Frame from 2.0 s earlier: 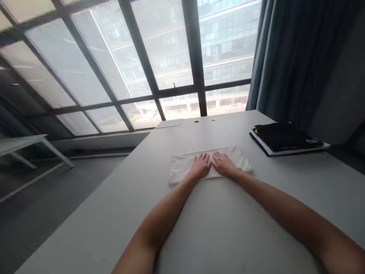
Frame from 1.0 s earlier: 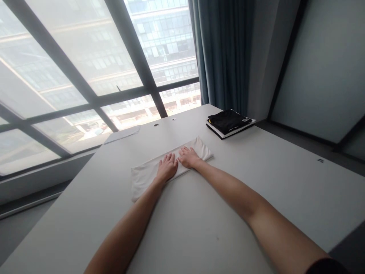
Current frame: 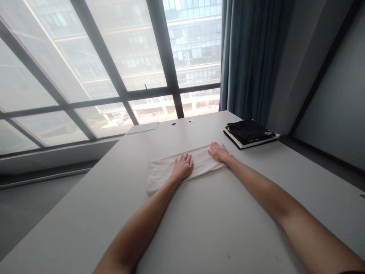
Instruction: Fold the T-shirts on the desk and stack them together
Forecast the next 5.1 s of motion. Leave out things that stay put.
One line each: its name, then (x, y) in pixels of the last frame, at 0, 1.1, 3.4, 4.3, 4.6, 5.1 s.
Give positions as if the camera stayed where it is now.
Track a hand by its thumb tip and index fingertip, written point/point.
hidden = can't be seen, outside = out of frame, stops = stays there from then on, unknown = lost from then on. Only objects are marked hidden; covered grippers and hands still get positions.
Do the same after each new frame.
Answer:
off-white T-shirt: (189, 165) (186, 168) (178, 169) (165, 173) stops
left hand: (192, 162)/(192, 155) (202, 167)/(202, 159) (193, 157)/(189, 150) (156, 172)/(157, 160) (155, 172)/(156, 159) (145, 166)/(144, 158)
right hand: (209, 151)/(209, 145) (202, 159)/(201, 154) (203, 148)/(201, 149) (187, 180)/(177, 173) (190, 179)/(179, 172) (190, 182)/(178, 174)

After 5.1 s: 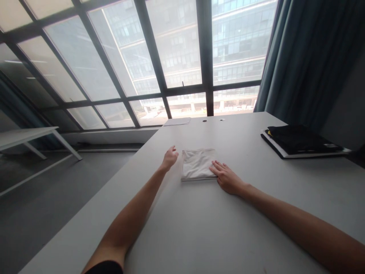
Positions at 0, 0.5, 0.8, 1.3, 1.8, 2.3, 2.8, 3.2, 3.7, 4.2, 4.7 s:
left hand: (180, 154)/(179, 147) (183, 155)/(184, 151) (200, 157)/(200, 151) (199, 160)/(196, 152) stops
right hand: (220, 178)/(209, 168) (211, 181)/(206, 172) (207, 156)/(205, 150) (209, 153)/(211, 148) (213, 164)/(214, 158) (210, 153)/(211, 148) (213, 174)/(208, 173) (218, 174)/(209, 175) (225, 171)/(217, 167) (220, 169)/(219, 170) (223, 174)/(216, 171)

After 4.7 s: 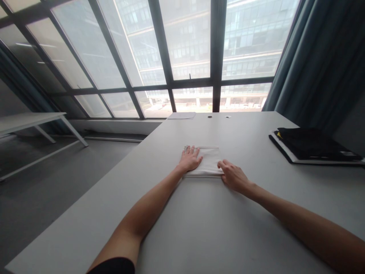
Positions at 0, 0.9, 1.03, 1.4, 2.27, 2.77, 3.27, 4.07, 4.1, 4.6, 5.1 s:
off-white T-shirt: (205, 161) (203, 163) (205, 162) (203, 163) (203, 160) (203, 161) (203, 161) (297, 127) (303, 125) (327, 135) (313, 137)
right hand: (225, 173)/(219, 169) (206, 160)/(207, 152) (209, 158)/(213, 151) (205, 153)/(208, 147) (217, 150)/(218, 148) (216, 156)/(219, 156) (213, 159)/(216, 157) (305, 121)/(304, 119) (313, 120)/(312, 118) (329, 130)/(332, 130) (309, 127)/(311, 121)

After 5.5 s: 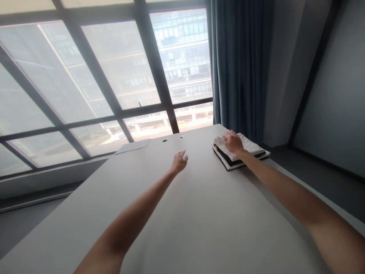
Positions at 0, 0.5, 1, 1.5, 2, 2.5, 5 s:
off-white T-shirt: (240, 147) (234, 150) (234, 150) (234, 150) (237, 149) (227, 153) (79, 197)
black T-shirt with white and yellow print: (240, 159) (240, 159) (240, 159) (240, 159) (240, 159) (240, 159) (234, 150)
left hand: (186, 155)/(185, 151) (177, 195)/(179, 184) unknown
right hand: (223, 136)/(223, 134) (178, 193)/(179, 182) (179, 194)/(179, 183) (180, 191)/(179, 184) (222, 143)/(221, 141) (211, 145)/(212, 149) (235, 148)/(235, 149)

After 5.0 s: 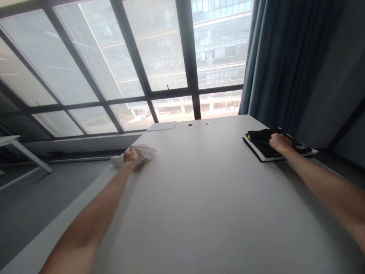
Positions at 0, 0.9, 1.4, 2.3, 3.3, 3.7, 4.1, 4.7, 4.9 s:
off-white T-shirt: (137, 156) (119, 166) stops
black T-shirt with white and yellow print: (273, 141) (164, 158) (153, 159) (141, 163) (141, 163) (141, 163) (141, 163) hidden hidden
plain black T-shirt: hidden (274, 145) (274, 145) (254, 133) (141, 150) (137, 153) (140, 158) stops
white T-shirt: (273, 158) (273, 158) (273, 158) (273, 158) (273, 158) (273, 158) (264, 145) (249, 120) (202, 134)
left hand: (133, 143)/(137, 147) (142, 139)/(143, 135) (161, 161)/(155, 153) (179, 149)/(178, 140) (144, 138)/(134, 136) (123, 152)/(127, 152) (138, 150)/(137, 152) (168, 151)/(167, 142) (193, 150)/(189, 135)
right hand: (270, 140)/(270, 141) (181, 149)/(181, 147) (220, 149)/(218, 149) (231, 124)/(230, 127) (212, 165)/(210, 167) (253, 143)/(249, 141) unknown

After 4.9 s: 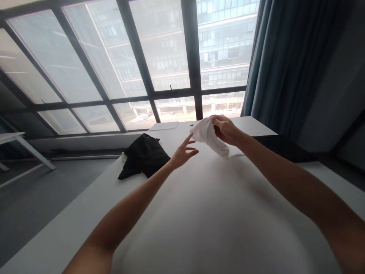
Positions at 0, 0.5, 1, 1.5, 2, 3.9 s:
white T-shirt: (210, 135) (196, 175) (145, 123) (143, 149) (146, 143) (139, 144)
plain black garment: (279, 148) (279, 148) (279, 148) (279, 148) (279, 148) (201, 149)
left hand: (196, 151)/(192, 136) (193, 164)/(191, 167) (122, 101)/(124, 105) (160, 162)/(148, 155) (159, 152)/(153, 146) (166, 153)/(169, 149)
right hand: (211, 117)/(212, 125) (204, 143)/(205, 146) (223, 155)/(222, 154) (220, 165)/(218, 165) (222, 158)/(219, 156) (233, 121)/(234, 123)

